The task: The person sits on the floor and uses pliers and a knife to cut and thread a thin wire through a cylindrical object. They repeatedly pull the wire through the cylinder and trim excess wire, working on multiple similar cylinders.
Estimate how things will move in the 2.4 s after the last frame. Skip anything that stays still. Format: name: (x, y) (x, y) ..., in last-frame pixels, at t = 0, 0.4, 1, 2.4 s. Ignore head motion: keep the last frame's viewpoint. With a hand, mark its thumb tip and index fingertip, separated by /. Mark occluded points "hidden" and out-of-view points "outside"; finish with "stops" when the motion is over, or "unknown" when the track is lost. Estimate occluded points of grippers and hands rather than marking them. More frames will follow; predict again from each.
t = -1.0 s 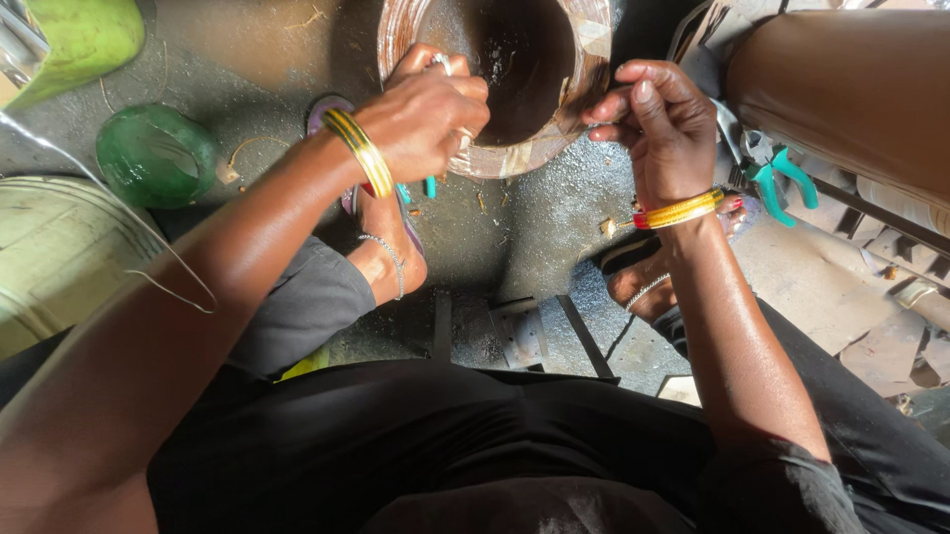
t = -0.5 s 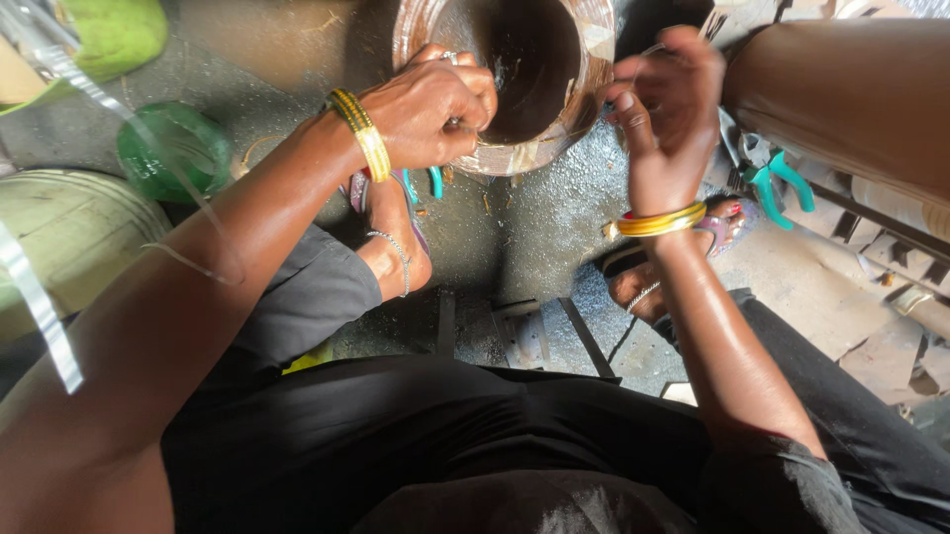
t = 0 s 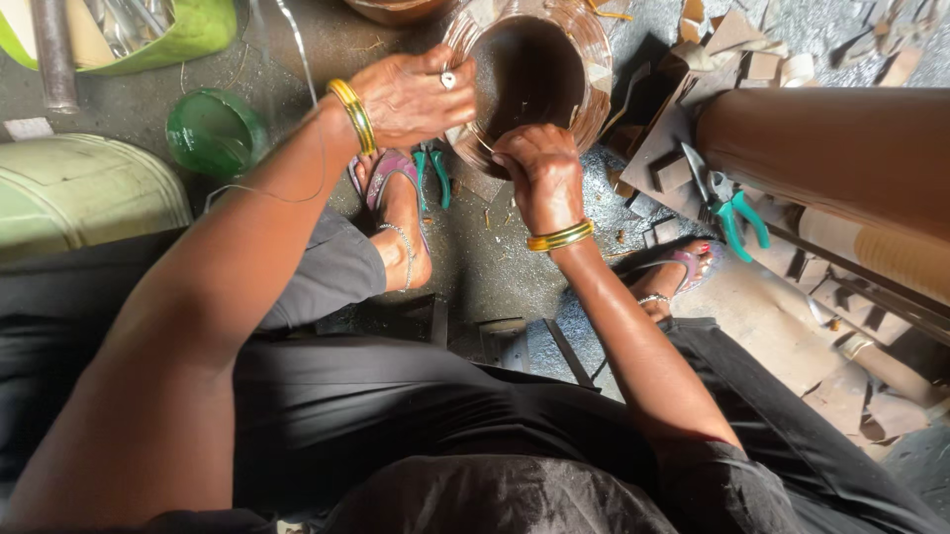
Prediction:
brown cylindrical wire coil: (528, 77) (527, 61) (525, 58) (542, 54)
thin silver wire: (312, 92) (344, 99) (360, 88) (583, 155)
left hand: (437, 125)/(453, 103) (511, 161)/(510, 120) (492, 145)/(512, 122) (487, 111)/(475, 97)
right hand: (504, 158)/(504, 152) (573, 133)/(568, 129) (565, 174)/(537, 149) (603, 181)/(606, 179)

